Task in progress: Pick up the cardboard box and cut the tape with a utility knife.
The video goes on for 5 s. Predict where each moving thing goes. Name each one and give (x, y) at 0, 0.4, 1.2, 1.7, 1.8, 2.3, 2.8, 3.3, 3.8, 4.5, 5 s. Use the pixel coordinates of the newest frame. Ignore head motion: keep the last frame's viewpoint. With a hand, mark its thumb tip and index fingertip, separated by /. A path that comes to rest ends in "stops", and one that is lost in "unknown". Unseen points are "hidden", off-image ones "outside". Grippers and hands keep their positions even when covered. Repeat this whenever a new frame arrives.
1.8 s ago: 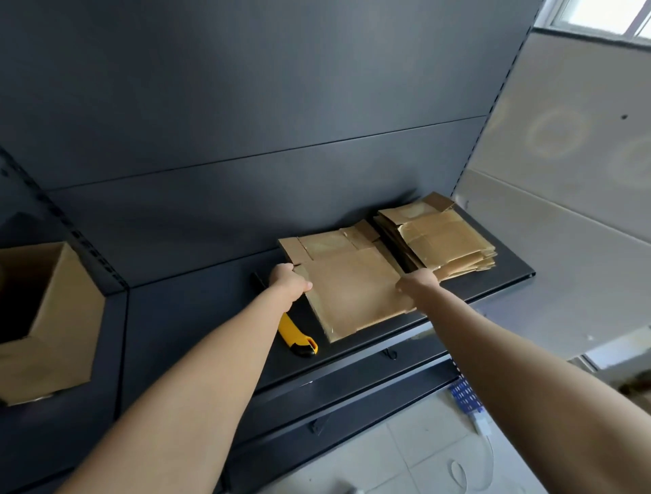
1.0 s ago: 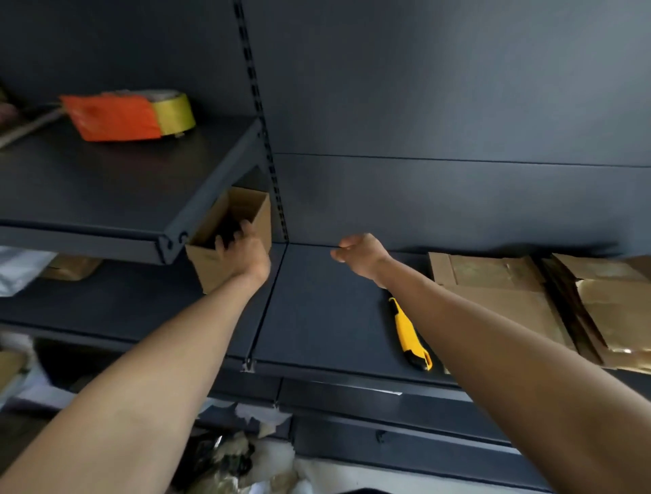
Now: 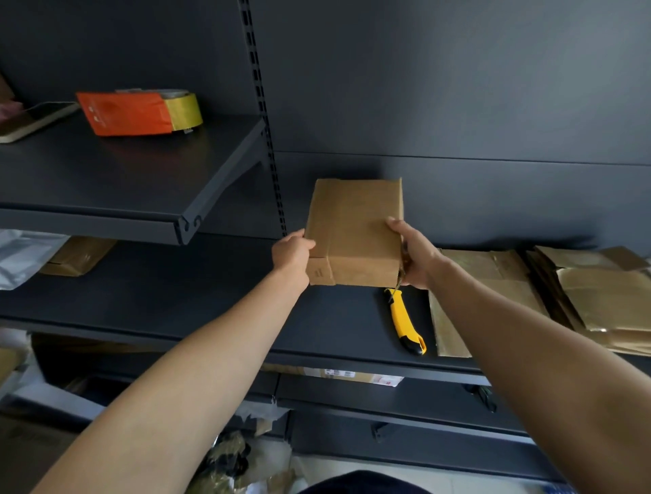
small brown cardboard box: (354, 232) (350, 273) (346, 280) (344, 281) (342, 282) (333, 279) (337, 276) (343, 271) stops
yellow and black utility knife: (404, 320) (404, 320) (401, 319) (422, 273) (421, 262) (379, 241) (402, 253) (378, 230) (378, 221) (400, 214) (447, 225)
left hand: (312, 247)/(309, 230) (329, 214)/(298, 199) (353, 257)/(343, 237) (381, 288)/(361, 248) (370, 290)/(366, 251) (292, 249)/(322, 253) (305, 262)/(285, 226) (324, 256)/(290, 227) (323, 257)/(310, 236) (320, 258)/(308, 223) (321, 257)/(312, 223)
right hand: (384, 221)/(377, 244) (344, 274)/(368, 217) (386, 323)/(406, 297) (419, 274)/(411, 271) (409, 254)/(409, 255) (366, 231)/(364, 232) (394, 241)/(392, 249) (346, 233)/(363, 230) (342, 227)/(362, 225) (352, 225)/(375, 225) (401, 235)/(421, 235)

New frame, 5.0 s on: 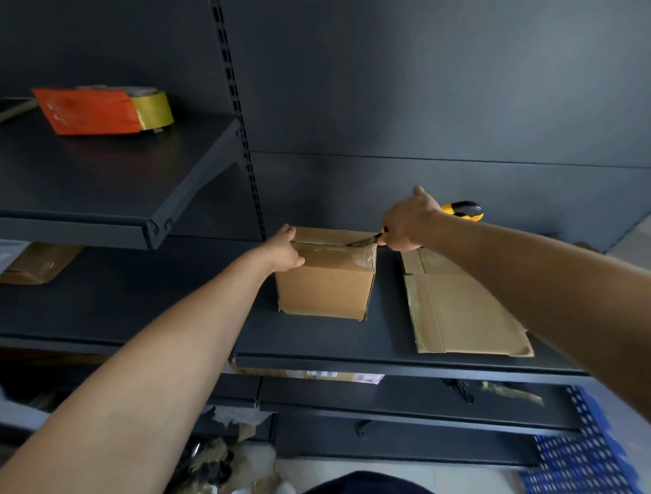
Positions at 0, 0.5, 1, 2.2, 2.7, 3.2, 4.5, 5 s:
yellow and black utility knife: (422, 224) (450, 276) (439, 292) (383, 262) (389, 268) (430, 301) (451, 302) (410, 280)
left hand: (300, 258)/(290, 224) (348, 260)/(345, 229) (362, 267)/(349, 231) (334, 242)/(278, 235) (338, 240)/(320, 221) (346, 285)/(355, 256) (355, 269)/(351, 252) (353, 259)/(355, 253)
right hand: (378, 234)/(397, 234) (422, 251)/(431, 263) (405, 258)/(414, 281) (338, 256)/(362, 256) (351, 242)/(375, 242) (391, 270)/(399, 281) (409, 277)/(414, 284) (399, 274)/(410, 284)

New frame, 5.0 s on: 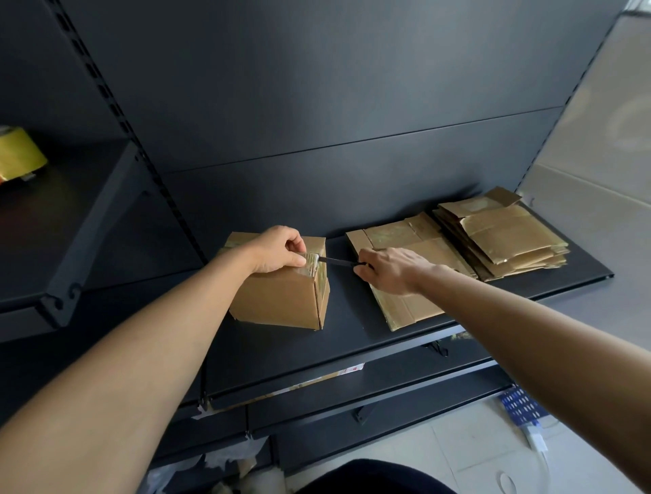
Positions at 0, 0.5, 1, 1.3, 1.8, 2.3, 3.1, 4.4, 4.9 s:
small brown cardboard box: (278, 283) (277, 283) (267, 290) (261, 284) (264, 294) (263, 293) (260, 290) stops
yellow and black utility knife: (366, 266) (405, 267) (409, 254) (357, 249) (345, 262) (314, 233) (323, 241) (364, 280) (368, 270)
left hand: (305, 261)/(306, 255) (305, 260)/(305, 256) (303, 260)/(284, 268) (274, 253)/(216, 243) (224, 265)/(263, 252) (230, 261)/(234, 255) (228, 265)/(236, 262) (281, 285)/(277, 266) (268, 243)/(270, 241)
right hand: (354, 263)/(367, 270) (346, 256)/(359, 253) (373, 254)/(379, 247) (319, 230)/(339, 238) (296, 227)/(318, 232) (283, 245)/(296, 249) (320, 234)/(326, 245) (328, 264)/(341, 281) (332, 253)/(345, 279)

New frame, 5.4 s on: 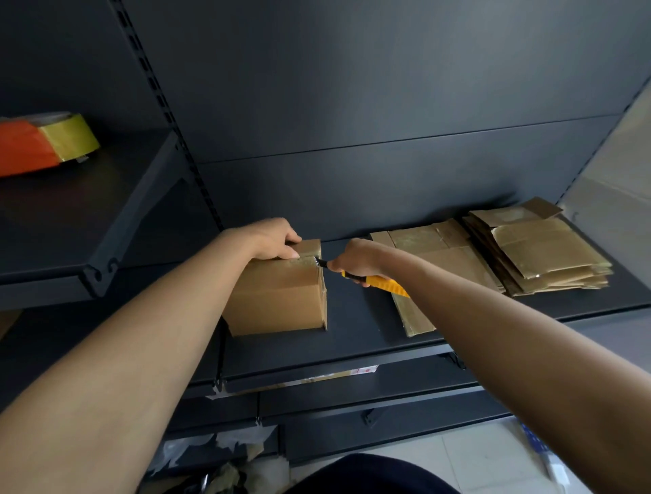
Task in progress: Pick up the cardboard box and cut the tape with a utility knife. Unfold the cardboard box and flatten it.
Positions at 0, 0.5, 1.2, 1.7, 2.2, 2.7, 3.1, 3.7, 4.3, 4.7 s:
small brown cardboard box: (277, 289) (280, 290) (273, 288) (273, 288) (274, 287) (274, 247) (281, 226) (299, 242) (335, 264) (405, 245)
yellow and black utility knife: (371, 280) (375, 272) (357, 307) (346, 312) stops
left hand: (298, 253)/(302, 237) (278, 245)/(294, 247) (240, 243)/(229, 230) (249, 254)/(214, 251) (250, 261)/(227, 257) (249, 228)/(211, 223) (234, 204)/(230, 214) (223, 196)/(230, 190) (264, 194)/(277, 197) (359, 268)/(356, 261)
right hand: (333, 266)/(349, 277) (343, 251)/(359, 265) (338, 259)/(343, 276) (313, 211)/(322, 236) (283, 257)/(321, 234) (292, 225)/(329, 199) (323, 209)/(330, 191) (328, 208)/(339, 218) (369, 252)/(378, 260) (443, 234)/(456, 245)

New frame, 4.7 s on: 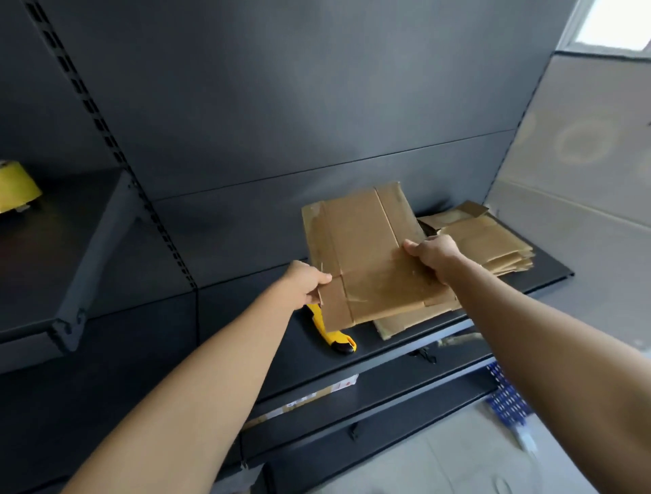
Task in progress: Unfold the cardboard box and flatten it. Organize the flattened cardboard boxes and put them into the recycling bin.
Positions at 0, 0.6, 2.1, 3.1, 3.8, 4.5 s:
small brown cardboard box: (368, 255) (407, 275) (361, 284) (304, 305) (306, 298) (314, 299)
left hand: (330, 282)/(325, 276) (388, 283)/(364, 290) (333, 295)/(316, 304) (291, 316)/(265, 289) (310, 298)/(291, 261) (315, 249)/(298, 245)
right hand: (399, 240)/(411, 248) (423, 265)/(435, 264) (373, 272)/(391, 262) (326, 295)/(327, 279) (390, 260)/(389, 253) (366, 249)/(367, 256)

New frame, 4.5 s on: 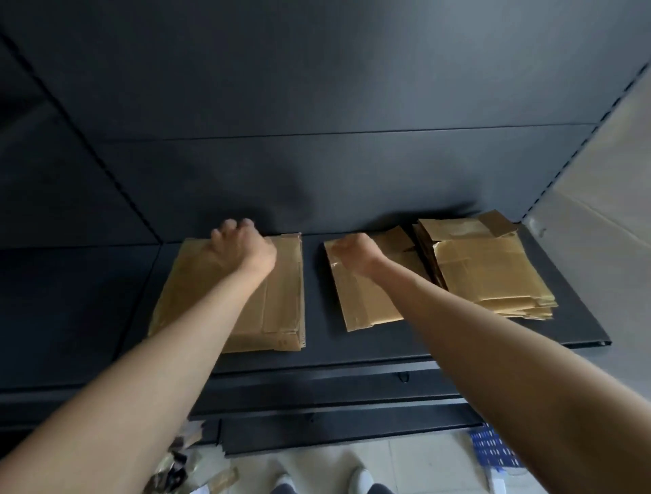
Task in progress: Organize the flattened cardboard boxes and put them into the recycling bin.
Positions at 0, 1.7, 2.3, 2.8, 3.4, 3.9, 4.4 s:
small brown cardboard box: (236, 293) (241, 292) (242, 290) (242, 290) (249, 289) (250, 288) (254, 272)
left hand: (263, 234)/(248, 225) (223, 301)/(228, 268) (281, 256)/(285, 245) (336, 268)/(335, 260) (220, 296)/(196, 297) (233, 295)/(212, 298) (208, 269)/(196, 287)
right hand: (328, 247)/(332, 254) (286, 282)/(287, 278) (333, 264)/(340, 257) (396, 275)/(397, 275) (284, 283)/(286, 282) (272, 260)/(292, 280) (286, 239)/(306, 252)

